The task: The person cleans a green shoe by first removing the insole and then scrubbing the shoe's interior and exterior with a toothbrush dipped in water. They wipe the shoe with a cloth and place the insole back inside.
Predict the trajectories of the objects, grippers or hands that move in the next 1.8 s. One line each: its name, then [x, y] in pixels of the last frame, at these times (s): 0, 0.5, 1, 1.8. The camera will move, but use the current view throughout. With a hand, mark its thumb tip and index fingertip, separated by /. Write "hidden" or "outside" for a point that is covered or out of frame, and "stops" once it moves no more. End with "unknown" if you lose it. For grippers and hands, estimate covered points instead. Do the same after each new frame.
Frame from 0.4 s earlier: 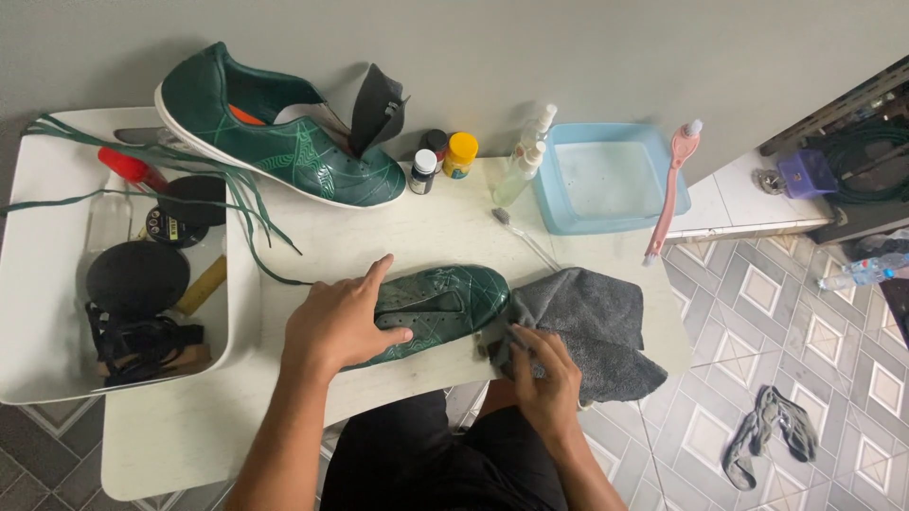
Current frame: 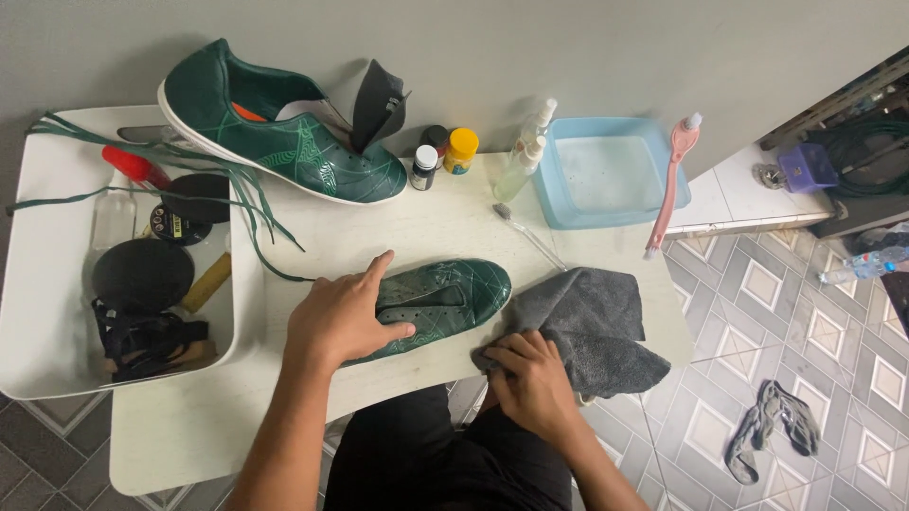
gray cloth: [585, 329] [589, 326] [582, 324] [554, 360]
left hand: [412, 328]/[386, 251] [411, 332]/[388, 258] [418, 320]/[398, 250] [556, 385]/[544, 389]
right hand: [491, 367]/[485, 356] [483, 288]/[480, 278] [513, 321]/[512, 312] [568, 403]/[576, 417]

